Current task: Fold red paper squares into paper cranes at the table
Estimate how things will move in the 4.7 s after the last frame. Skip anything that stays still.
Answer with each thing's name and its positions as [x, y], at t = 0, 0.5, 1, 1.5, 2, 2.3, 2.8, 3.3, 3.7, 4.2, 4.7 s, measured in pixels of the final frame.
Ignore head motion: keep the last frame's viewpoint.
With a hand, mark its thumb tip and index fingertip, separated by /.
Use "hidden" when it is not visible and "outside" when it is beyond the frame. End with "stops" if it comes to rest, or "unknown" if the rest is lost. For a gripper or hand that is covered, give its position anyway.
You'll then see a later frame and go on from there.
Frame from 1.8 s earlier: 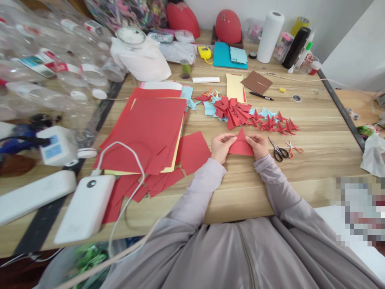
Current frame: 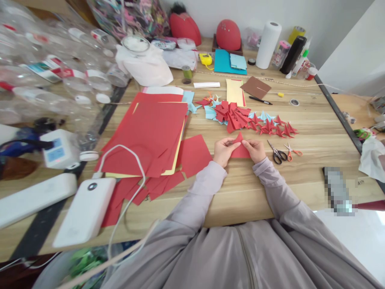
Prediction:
red paper square: [240, 149] [241, 150] [241, 150] [241, 150] [241, 151] [241, 150] [240, 153] [241, 150] [242, 152] [243, 154] [249, 144]

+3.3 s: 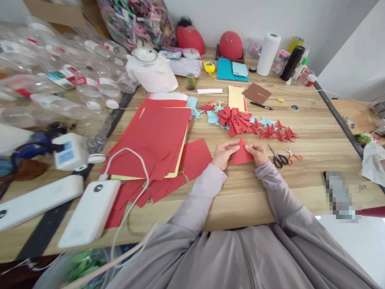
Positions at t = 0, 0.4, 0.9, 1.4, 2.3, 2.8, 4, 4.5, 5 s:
red paper square: [242, 154] [243, 156] [244, 158] [250, 148] [252, 147] [251, 148] stops

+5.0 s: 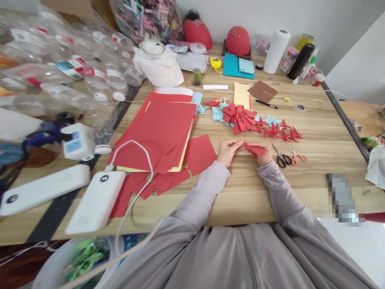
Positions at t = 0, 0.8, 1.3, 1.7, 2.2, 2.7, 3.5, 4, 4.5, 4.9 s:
left hand: [244, 141]/[243, 143] [242, 140]/[241, 142] [240, 139]/[240, 141] [241, 139]/[240, 142] [247, 152]/[248, 142] [247, 147]/[244, 144] [246, 147]/[245, 145] [244, 150]/[240, 146] [245, 150]/[241, 148] [248, 149]/[246, 148]
right hand: [249, 147]/[248, 145] [250, 147]/[248, 145] [249, 147]/[248, 145] [249, 147]/[248, 146] [248, 147]/[248, 144] [255, 141]/[246, 146] [246, 147]/[247, 146] [243, 149]/[245, 147] [247, 145]/[246, 147] [247, 147]/[247, 150]

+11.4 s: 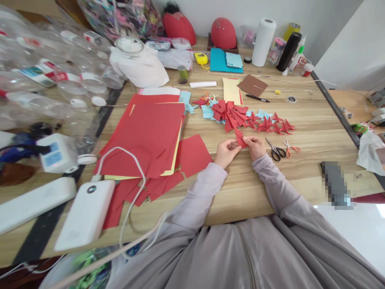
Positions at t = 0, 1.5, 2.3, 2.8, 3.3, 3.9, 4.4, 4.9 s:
red paper square: [240, 139] [247, 145] [248, 144] [243, 146] [238, 144] [233, 146] [234, 144] [239, 143]
left hand: [244, 147]/[241, 142] [241, 149]/[242, 154] [241, 149]/[241, 155] [240, 145]/[242, 148] [237, 141]/[236, 144] [238, 142]/[236, 142] [232, 137]/[233, 138] [233, 138]/[232, 136]
right hand: [242, 138]/[243, 139] [247, 134]/[247, 136] [247, 134]/[247, 136] [241, 138]/[238, 141] [239, 141]/[239, 141] [234, 147]/[235, 149] [233, 147]/[237, 151] [238, 144]/[236, 143]

